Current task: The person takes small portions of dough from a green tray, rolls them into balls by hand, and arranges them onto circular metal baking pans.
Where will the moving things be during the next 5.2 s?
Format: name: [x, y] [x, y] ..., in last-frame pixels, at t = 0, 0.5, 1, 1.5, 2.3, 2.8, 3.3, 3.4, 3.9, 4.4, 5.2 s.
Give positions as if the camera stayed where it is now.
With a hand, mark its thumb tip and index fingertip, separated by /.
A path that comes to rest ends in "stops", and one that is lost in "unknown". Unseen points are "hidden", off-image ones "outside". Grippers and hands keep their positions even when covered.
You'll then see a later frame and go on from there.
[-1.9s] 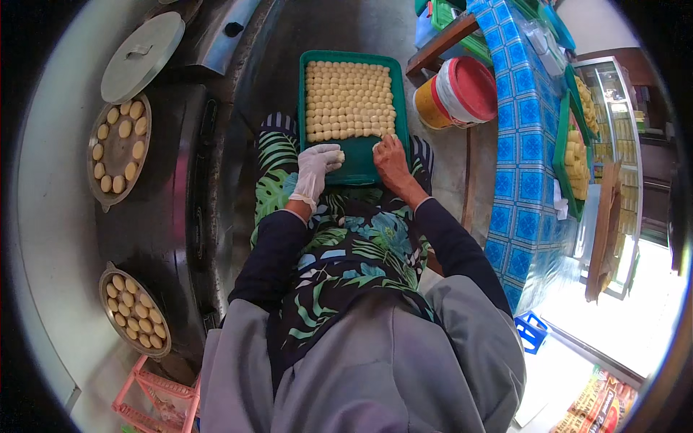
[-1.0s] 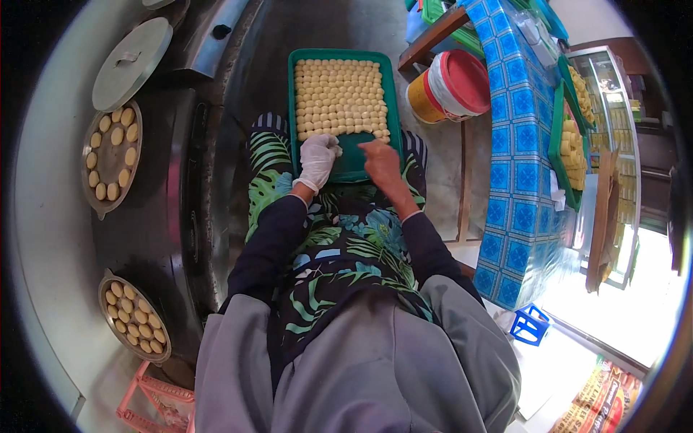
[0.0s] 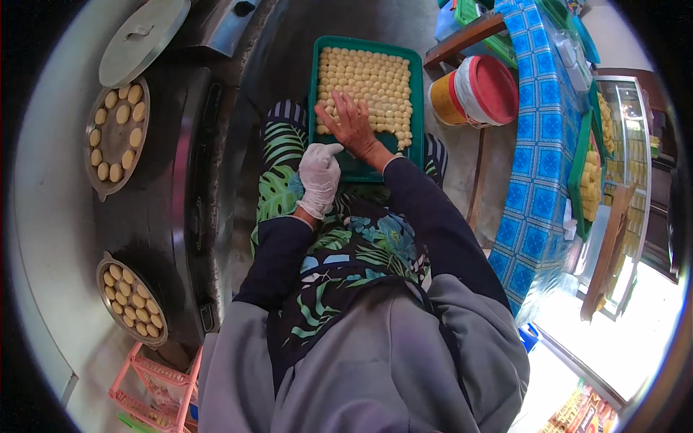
left hand: [330, 157]/[339, 149] [314, 146]/[323, 132] [316, 146]/[322, 130] [359, 164]/[353, 140] [358, 178]/[353, 154] [354, 169]/[348, 149] [325, 155]/[335, 141] [323, 155]/[333, 141] [343, 158]/[344, 142] [361, 169]/[352, 144] [341, 164]/[340, 149]
right hand: [334, 118]/[319, 105] [336, 116]/[324, 99] [330, 123]/[317, 106] [376, 156]/[358, 142] [372, 164]/[355, 154] [368, 156]/[351, 145] [365, 154]/[346, 143] [364, 153]/[346, 144] [370, 159]/[352, 150] [371, 158]/[358, 139] [373, 161]/[356, 154]

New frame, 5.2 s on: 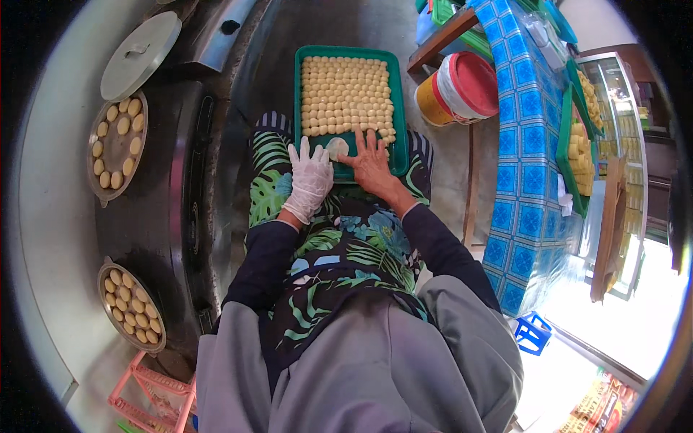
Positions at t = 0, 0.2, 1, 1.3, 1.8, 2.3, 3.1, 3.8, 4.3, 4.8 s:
yellow filling piece: hidden hidden hidden hidden [577, 162] [480, 137] [337, 149] [334, 149] [342, 145] [348, 147]
left hand: [329, 165]/[326, 151] [339, 165]/[335, 144] [316, 151]/[311, 153] [329, 145]/[311, 154] [328, 150]/[318, 143] [332, 148]/[323, 141] [322, 150]/[319, 138] [324, 152]/[327, 155] [343, 141]/[346, 140] [348, 145]/[345, 135]
right hand: [359, 160]/[343, 155] [357, 155]/[341, 147] [378, 142]/[374, 118] [578, 180]/[580, 175] [576, 158]/[585, 164] [485, 150]/[493, 131] [346, 151]/[347, 136] [337, 148]/[339, 143] [347, 144]/[343, 141] [357, 143]/[353, 144]

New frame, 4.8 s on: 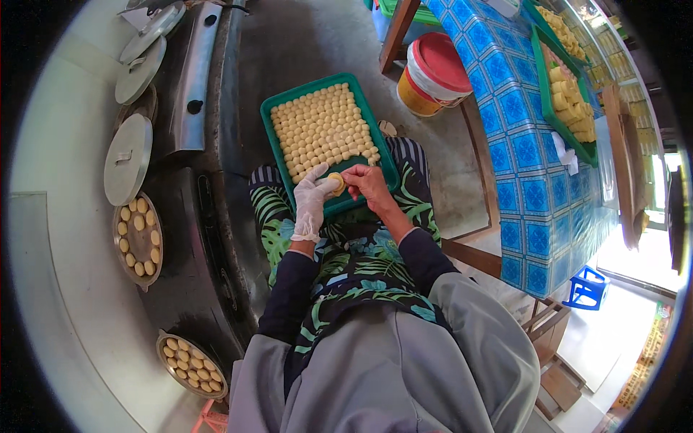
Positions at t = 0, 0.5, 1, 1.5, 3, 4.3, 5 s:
pale dough wrapper: [335, 184] [336, 185] [330, 181] [345, 185] [346, 191] [353, 184] [345, 181]
yellow filling piece: [336, 181] [336, 183] [330, 178] [345, 183] hidden [353, 185] [344, 182]
left hand: [334, 180]/[330, 170] [333, 183]/[334, 174] [329, 180]/[323, 174] [344, 181]/[345, 174] [346, 185]/[349, 177] [351, 171]/[355, 167] [341, 169]/[341, 166]
right hand: [343, 174]/[340, 176] [345, 175]/[344, 179] [343, 188]/[337, 182] [347, 169]/[351, 174] [354, 191]/[350, 181] [369, 178]/[372, 176] [366, 177]/[370, 179]

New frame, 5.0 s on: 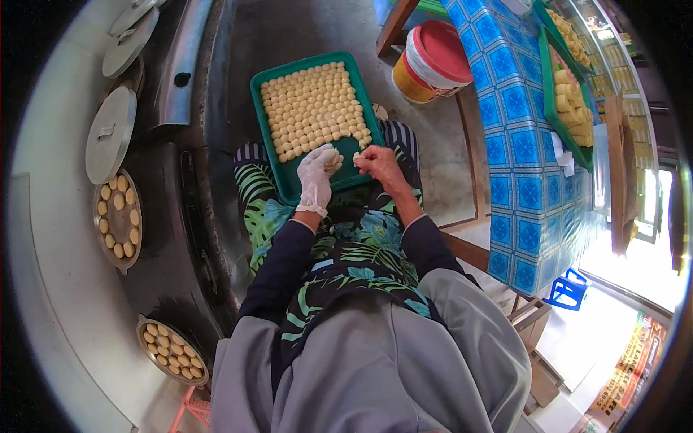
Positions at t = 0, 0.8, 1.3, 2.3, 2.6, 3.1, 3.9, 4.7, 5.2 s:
pale dough wrapper: [334, 162] [345, 160] [316, 162] [314, 168] [316, 165] [339, 156] [332, 160] [341, 167] [346, 167]
small dough scrap: [356, 158] [364, 152] [350, 166] [348, 165] [335, 158] [342, 153] hidden hidden hidden
yellow filling piece: [332, 163] [345, 160] [316, 162] [314, 168] [316, 165] hidden hidden hidden hidden
left hand: [330, 150]/[330, 147] [341, 152]/[346, 149] [309, 154]/[316, 147] [306, 162]/[313, 155] [313, 159]/[317, 153] [339, 151]/[338, 145] [326, 155]/[330, 148] [343, 161]/[347, 154] [344, 158]/[348, 151]
right hand: [356, 160]/[359, 161] [367, 152]/[363, 149] [368, 151]/[369, 152] [354, 160]/[355, 157] [343, 156]/[342, 151] [351, 158]/[351, 143] [350, 155]/[356, 132] [366, 168]/[370, 136] [365, 154]/[367, 135]

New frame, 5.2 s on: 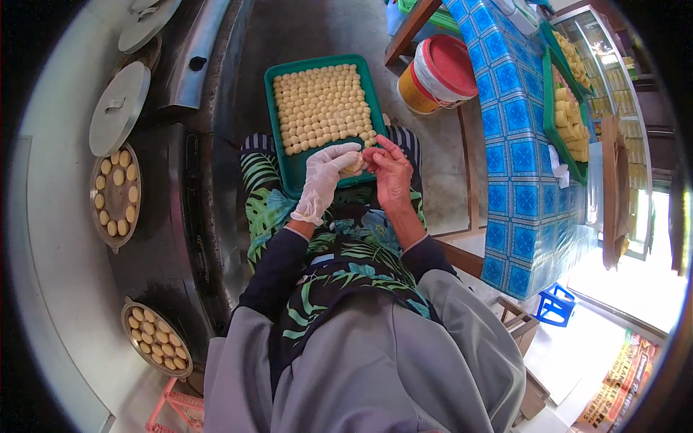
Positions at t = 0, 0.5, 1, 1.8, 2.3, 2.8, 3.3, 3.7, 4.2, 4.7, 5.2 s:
pale dough wrapper: [353, 163] [350, 161] [349, 161] [351, 169] [351, 164] [351, 166] [353, 168] [353, 170] [354, 172] [360, 173] [362, 179]
left hand: [353, 154]/[356, 148] [348, 153]/[354, 144] [350, 157]/[354, 149] [345, 155]/[352, 154] [340, 153]/[348, 150] [353, 163]/[351, 156] [353, 166]/[353, 162] [355, 168]/[352, 161] [356, 168]/[358, 162] [360, 168]/[363, 161] [364, 176]/[368, 173]
right hand: [373, 153]/[375, 136] [362, 158]/[359, 150] [360, 163]/[359, 152] [356, 151]/[347, 153] [363, 163]/[359, 157] [361, 162]/[361, 158] [365, 157]/[361, 161] [363, 168]/[362, 167] [363, 169]/[363, 166] [372, 164]/[369, 162] [368, 172]/[365, 171]

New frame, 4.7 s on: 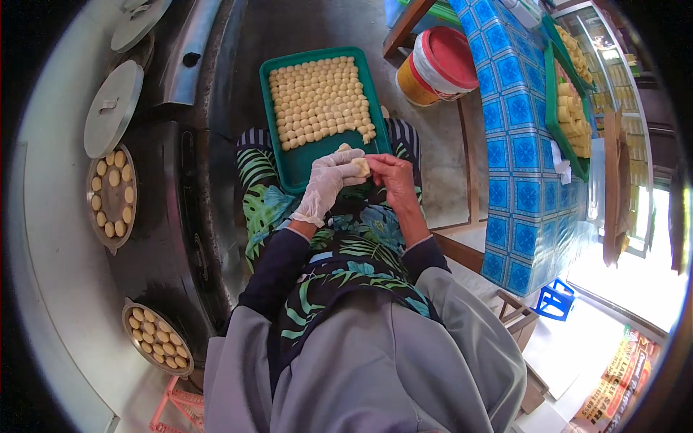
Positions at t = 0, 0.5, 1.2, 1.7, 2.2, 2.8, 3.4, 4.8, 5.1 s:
pale dough wrapper: [360, 168] [361, 175] [359, 168] [355, 171] [354, 173] [355, 173] [350, 176] hidden [347, 141]
left hand: [359, 163]/[362, 156] [363, 172]/[367, 168] [362, 172]/[365, 160] [357, 165]/[360, 162] [357, 166]/[360, 163] [355, 165]/[356, 153] [351, 167]/[351, 157] [335, 156]/[339, 138] [336, 134]/[345, 125]
right hand: [372, 159]/[368, 157] [367, 167]/[365, 166] [365, 165]/[367, 163] [368, 167]/[362, 165] [368, 171]/[360, 165] [364, 170]/[363, 164] [359, 171]/[355, 166] [334, 146]/[336, 119] [336, 160]/[353, 127]

